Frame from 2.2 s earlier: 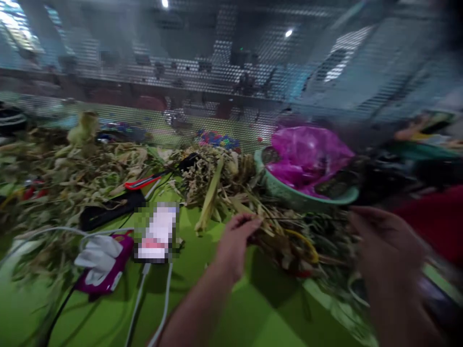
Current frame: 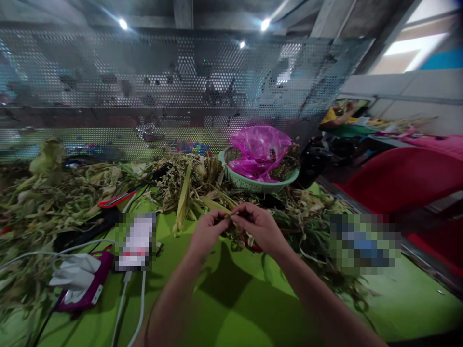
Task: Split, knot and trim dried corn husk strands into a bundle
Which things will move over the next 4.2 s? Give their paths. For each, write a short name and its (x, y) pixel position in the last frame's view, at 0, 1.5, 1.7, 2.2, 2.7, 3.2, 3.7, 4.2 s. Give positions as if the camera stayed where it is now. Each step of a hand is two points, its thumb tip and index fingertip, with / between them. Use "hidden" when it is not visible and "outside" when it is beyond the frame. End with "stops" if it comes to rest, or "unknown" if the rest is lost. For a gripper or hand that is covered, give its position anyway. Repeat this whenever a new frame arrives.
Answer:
left hand: (235, 219)/(233, 220) (231, 215)/(228, 215) (226, 215)/(225, 216) (238, 225)/(237, 223) (225, 216)/(224, 216) (237, 229)/(237, 228) (225, 215)/(223, 216) (224, 219)/(229, 216)
right hand: (235, 216)/(233, 214) (237, 219)/(236, 220) (235, 223)/(230, 224) (238, 215)/(239, 216) (233, 225)/(230, 227) (237, 217)/(238, 220) (234, 223)/(229, 225) (235, 219)/(231, 221)

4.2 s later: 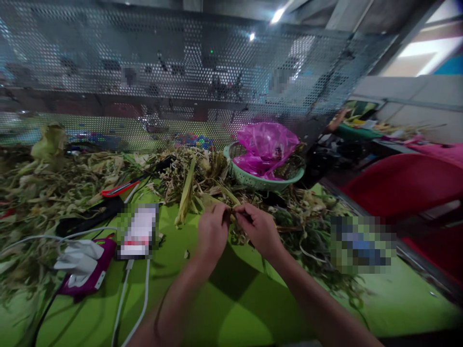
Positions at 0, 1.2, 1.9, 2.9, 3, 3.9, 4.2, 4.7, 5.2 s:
bundle of dried corn husk strands: (232, 219) (227, 216) (231, 220) (233, 228) (234, 229) (240, 233) stops
left hand: (227, 214)/(231, 211) (216, 209)/(220, 200) (227, 209)/(230, 208) (232, 215)/(226, 216) (231, 216)/(226, 217) (243, 228)/(237, 225) (239, 220)/(231, 220) (241, 222)/(233, 221) (238, 223)/(230, 218)
right hand: (237, 214)/(234, 217) (239, 215)/(237, 214) (234, 216)/(235, 215) (239, 220)/(236, 220) (240, 219)/(237, 219) (241, 217)/(235, 214) (245, 217)/(243, 216) (243, 219)/(239, 219) (244, 223)/(240, 223)

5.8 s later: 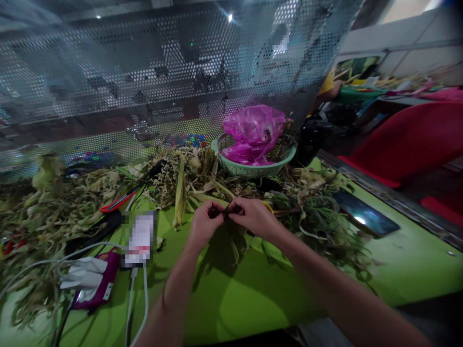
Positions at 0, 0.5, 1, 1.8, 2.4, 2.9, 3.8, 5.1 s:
bundle of dried corn husk strands: (231, 225) (229, 222) (230, 222) (231, 220) (226, 216) stops
left hand: (225, 216)/(223, 211) (220, 212)/(225, 209) (223, 211)/(225, 209) (223, 211)/(224, 207) (220, 210)/(218, 210) stops
right hand: (233, 215)/(230, 214) (232, 212)/(228, 211) (231, 213)/(228, 210) (232, 208)/(230, 210) (232, 209)/(233, 211) (228, 206)/(228, 201) (229, 207)/(231, 211) (227, 208)/(222, 207)

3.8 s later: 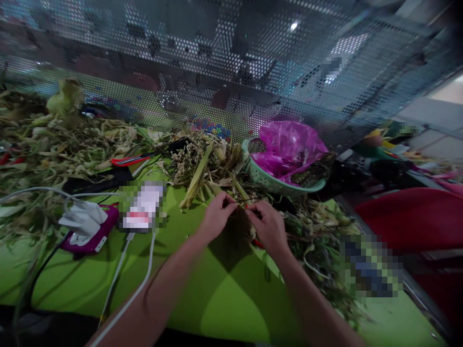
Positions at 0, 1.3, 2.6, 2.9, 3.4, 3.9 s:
left hand: (235, 205)/(234, 205) (238, 207)/(240, 207) (241, 211)/(239, 208) (237, 215)/(237, 209) (235, 213)/(242, 211) (237, 214)/(240, 213)

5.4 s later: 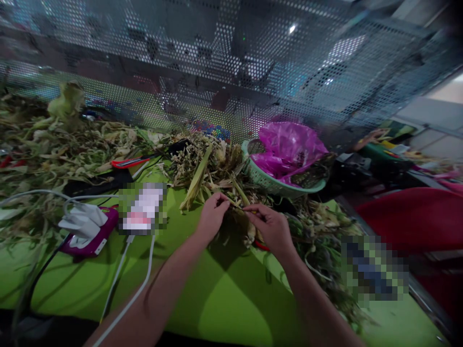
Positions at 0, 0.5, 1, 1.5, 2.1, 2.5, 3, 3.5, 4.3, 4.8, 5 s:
left hand: (229, 203)/(230, 204) (237, 204)/(236, 206) (238, 201)/(233, 195) (229, 190)/(223, 185) (225, 187)/(219, 183) (222, 186)/(218, 183) (222, 186)/(218, 184) (223, 188)/(220, 185) (230, 198)/(231, 192) (239, 205)/(237, 197) (242, 205)/(238, 197)
right hand: (247, 213)/(244, 211) (251, 210)/(248, 209) (283, 202)/(279, 194) (278, 205)/(274, 197) (334, 190)/(325, 189) outside (306, 212)/(295, 202) (281, 190)/(285, 192) (269, 199)/(264, 191) (241, 201)/(240, 201) (244, 203)/(244, 202)

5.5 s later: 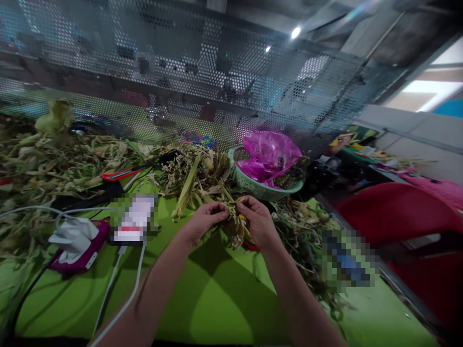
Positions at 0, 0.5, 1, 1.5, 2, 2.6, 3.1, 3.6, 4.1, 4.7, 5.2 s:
bundle of dried corn husk strands: (234, 220) (231, 218) (236, 222) (234, 219) (230, 212) (231, 213) (230, 214) (231, 218) (234, 219) (233, 213) (225, 204)
scissors with red and yellow handles: (250, 242) (250, 242) (255, 241) (276, 252) (284, 256) (258, 244) (255, 238) (258, 233) (255, 232) (271, 224) (246, 213)
left hand: (231, 214)/(228, 213) (224, 206)/(224, 204) (236, 217)/(236, 216) (230, 212)/(228, 213) (225, 204)/(223, 206) (228, 206)/(226, 206) (228, 207)/(227, 207) (230, 211)/(229, 213) (232, 214)/(231, 214) (227, 206)/(225, 202) (221, 201)/(220, 192)
right hand: (238, 204)/(238, 203) (260, 203)/(257, 199) (261, 242)/(251, 225) (278, 253)/(269, 237) (291, 273)/(274, 236) (255, 245)/(252, 228) (257, 240)/(258, 222) (265, 240)/(262, 220) (261, 237)/(258, 222) (258, 225)/(261, 210) (235, 204)/(237, 198)

